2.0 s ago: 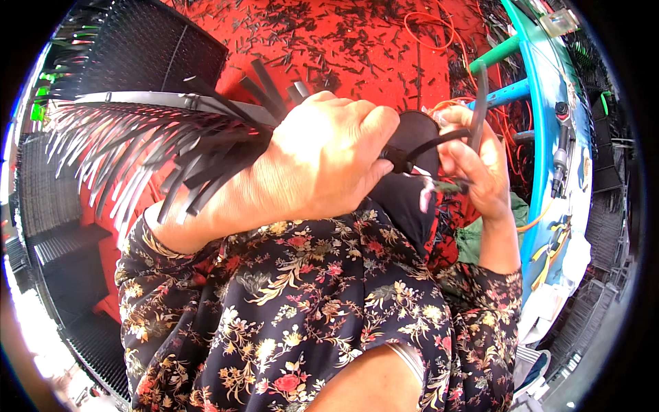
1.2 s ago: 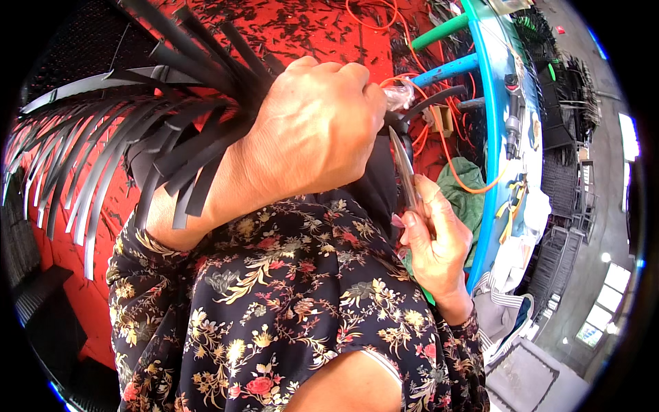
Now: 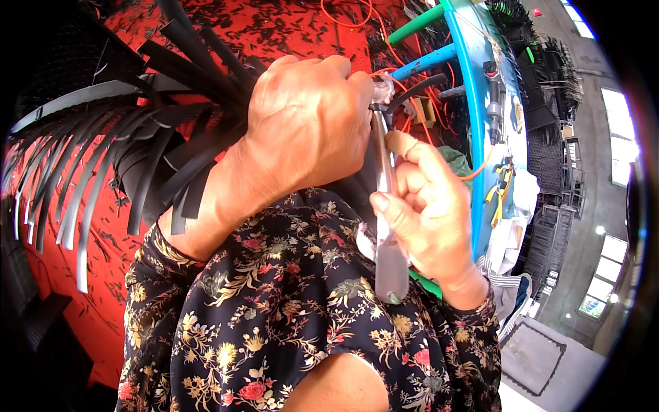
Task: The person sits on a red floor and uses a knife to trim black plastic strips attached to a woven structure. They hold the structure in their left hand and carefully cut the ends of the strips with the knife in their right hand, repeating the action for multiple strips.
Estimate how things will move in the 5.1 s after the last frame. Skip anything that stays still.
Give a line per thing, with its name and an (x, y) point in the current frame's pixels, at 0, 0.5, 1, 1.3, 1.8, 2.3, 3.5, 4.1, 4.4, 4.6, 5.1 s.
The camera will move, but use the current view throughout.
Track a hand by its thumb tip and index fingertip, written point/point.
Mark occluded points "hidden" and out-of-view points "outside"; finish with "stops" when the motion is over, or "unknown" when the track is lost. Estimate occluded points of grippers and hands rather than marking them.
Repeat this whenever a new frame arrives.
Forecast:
black woven rattan panel: (154, 111) (149, 121) (144, 126) (137, 128) (130, 129) (127, 119) (120, 123) (128, 109) (127, 111) (125, 105) (121, 100)
metal knife with cloth tie: (386, 196) (405, 188) (408, 98) (379, 97) (355, 142) (365, 63) (391, 66) (334, 36) (347, 43) (373, 44) (378, 43)
left hand: (354, 113)/(347, 101) (347, 124)/(335, 112) (322, 122)/(307, 112) (309, 119)/(295, 107) (310, 109)/(292, 101) (302, 93)/(282, 88) (300, 84)/(290, 86) (304, 89)/(284, 82) (293, 97)/(282, 82) (295, 95)/(286, 77) (299, 88)/(287, 63)
right hand: (375, 195)/(386, 140) (409, 214)/(408, 157) (383, 123)/(385, 89) (343, 125)/(351, 117) (347, 121)/(342, 114) (333, 96)/(332, 82) (333, 97)/(332, 85) (322, 90)/(307, 84) (319, 84)/(315, 85) (332, 70)/(327, 71) (331, 70)/(334, 70)

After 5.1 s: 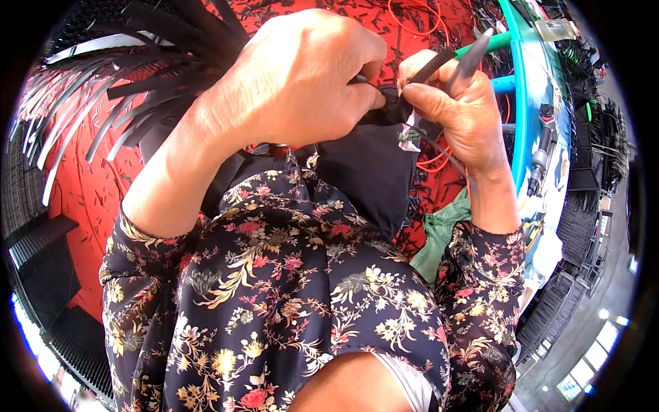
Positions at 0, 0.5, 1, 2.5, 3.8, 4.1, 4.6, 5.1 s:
black woven rattan panel: (170, 62) (181, 36) (191, 38) (204, 57) (218, 41) (220, 36) stops
metal knife with cloth tie: (458, 77) (464, 61) (461, 65) (463, 147) (427, 139) (435, 139) (433, 141) (440, 139)
left hand: (366, 100)/(360, 70) (380, 68)/(375, 44) (388, 91)/(384, 45) (360, 112)/(371, 106) (401, 64)/(397, 50) (409, 65)/(404, 51) (417, 64)/(404, 52) (416, 62)/(403, 51)
right hand: (404, 91)/(406, 91) (413, 52)/(412, 55) (416, 54)/(415, 64) (421, 114)/(429, 116) (417, 104)/(415, 107) (424, 105)/(425, 114) (425, 107)/(424, 112) (426, 101)/(420, 112)

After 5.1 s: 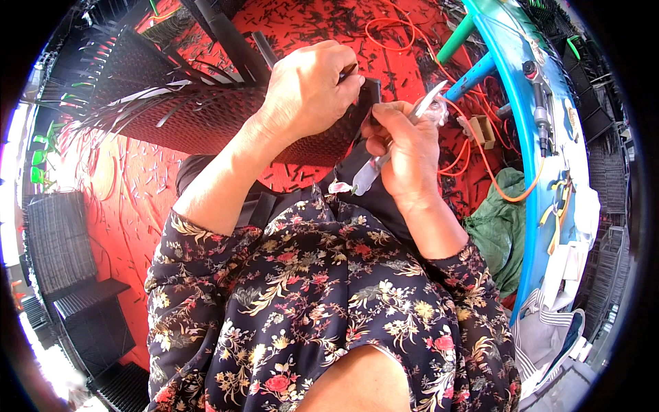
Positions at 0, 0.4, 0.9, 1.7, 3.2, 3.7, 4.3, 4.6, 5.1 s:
black woven rattan panel: (206, 106) (204, 107) (205, 107) (203, 108) (207, 119) (195, 124) stops
metal knife with cloth tie: (402, 132) (400, 137) (402, 133) (401, 134) (403, 112) (416, 156) (397, 162) (395, 166) (387, 169)
left hand: (357, 77)/(344, 72) (357, 78)/(343, 74) (359, 79)/(344, 74) (356, 77)/(343, 72) (346, 109)/(351, 98) (339, 106)/(343, 98) (351, 101)/(350, 93) stops
right hand: (377, 105)/(376, 116) (382, 108)/(379, 113) (373, 111)/(372, 118) (374, 107)/(371, 115) (366, 111)/(369, 107) (371, 146)/(375, 127) (383, 132)/(379, 134) (384, 130)/(382, 136) (381, 119)/(382, 130)

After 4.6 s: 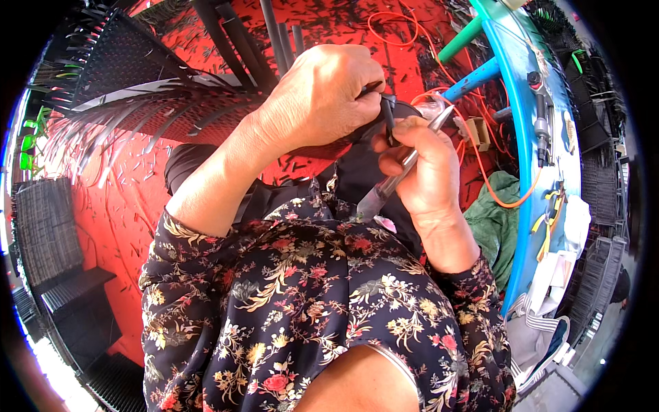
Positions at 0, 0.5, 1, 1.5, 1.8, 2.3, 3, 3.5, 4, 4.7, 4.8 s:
black woven rattan panel: (196, 101) (197, 98) (200, 93) (198, 93) (198, 90) (214, 89) (201, 83) (204, 76) (207, 73) (200, 68) (201, 66)
metal knife with cloth tie: (408, 163) (401, 165) (403, 159) (409, 144) (421, 116) (411, 93) (377, 175) (390, 156) (380, 145) (392, 136) (391, 138)
left hand: (372, 93)/(370, 84) (372, 91)/(369, 83) (373, 88)/(368, 81) (372, 89)/(368, 81) (370, 94)/(366, 86) (354, 95)/(357, 88) (339, 86)/(341, 77) (339, 81)/(352, 68) (344, 82)/(349, 75) (341, 72)/(348, 70) (343, 72)/(350, 69)
right hand: (399, 125)/(397, 131) (399, 114)/(398, 125) (401, 106)/(396, 114) (395, 99)/(394, 118) (387, 81)/(377, 93) (389, 56)/(386, 66) (362, 140)/(361, 148) (386, 162)/(389, 130) (377, 152)/(375, 125) (394, 126)/(373, 104) (392, 130)/(374, 108)

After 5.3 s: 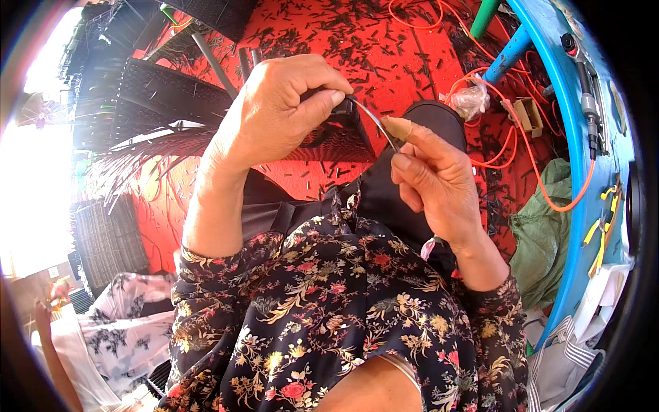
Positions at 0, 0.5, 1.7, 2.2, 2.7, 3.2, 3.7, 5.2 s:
black woven rattan panel: (191, 132) (193, 135) (185, 152) (196, 166) (168, 174) (156, 171) (195, 145) (174, 163)
metal knife with cloth tie: (397, 150) (417, 131) (398, 162) (392, 176) (387, 172) (391, 169) (420, 170) (404, 123)
left hand: (333, 98)/(343, 93) (337, 100)/(346, 94) (330, 140)/(319, 122) (346, 137)/(346, 95) (346, 135)/(337, 119) (350, 134)/(330, 113) (340, 106)/(343, 70) (366, 119)/(374, 95)
right hand: (393, 157)/(382, 123) (418, 141)/(402, 116) (405, 177)/(383, 145) (400, 190)/(381, 163) (395, 185)/(381, 162) (391, 177)/(382, 150) (393, 154)/(397, 119) (385, 84)/(390, 82)

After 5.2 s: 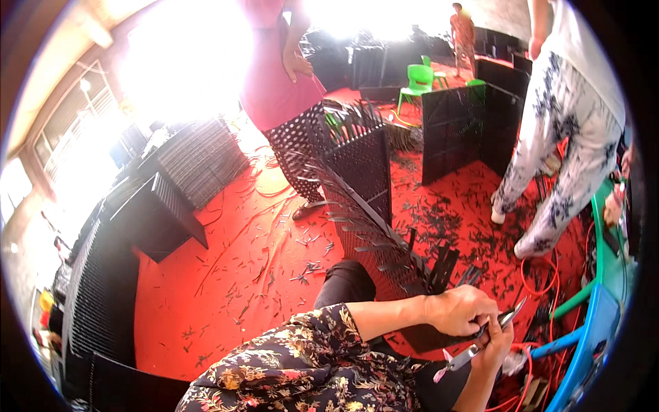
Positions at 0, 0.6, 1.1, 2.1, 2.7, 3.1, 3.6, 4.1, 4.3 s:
black woven rattan panel: (371, 237) (373, 229) (381, 232) (425, 266) (422, 253) (419, 256) (429, 258) stops
metal knife with cloth tie: (482, 342) (487, 342) (494, 336) (484, 346) (487, 336) (496, 315) (498, 316) (494, 317) (490, 319)
left hand: (476, 326)/(491, 319) (477, 326)/(489, 317) (477, 325)/(495, 317) (475, 320)/(491, 313) (476, 302)/(486, 299) (470, 305)/(478, 304) (466, 313)/(478, 310) (457, 318)/(472, 307) (456, 318)/(466, 309)
right hand: (493, 316)/(496, 317) (497, 315)/(499, 321) (498, 316)/(498, 319) (482, 332)/(484, 323) (484, 322)/(486, 312) (485, 303)/(484, 307) (492, 305)/(487, 311) (487, 307)/(482, 310) (481, 309)/(477, 311)

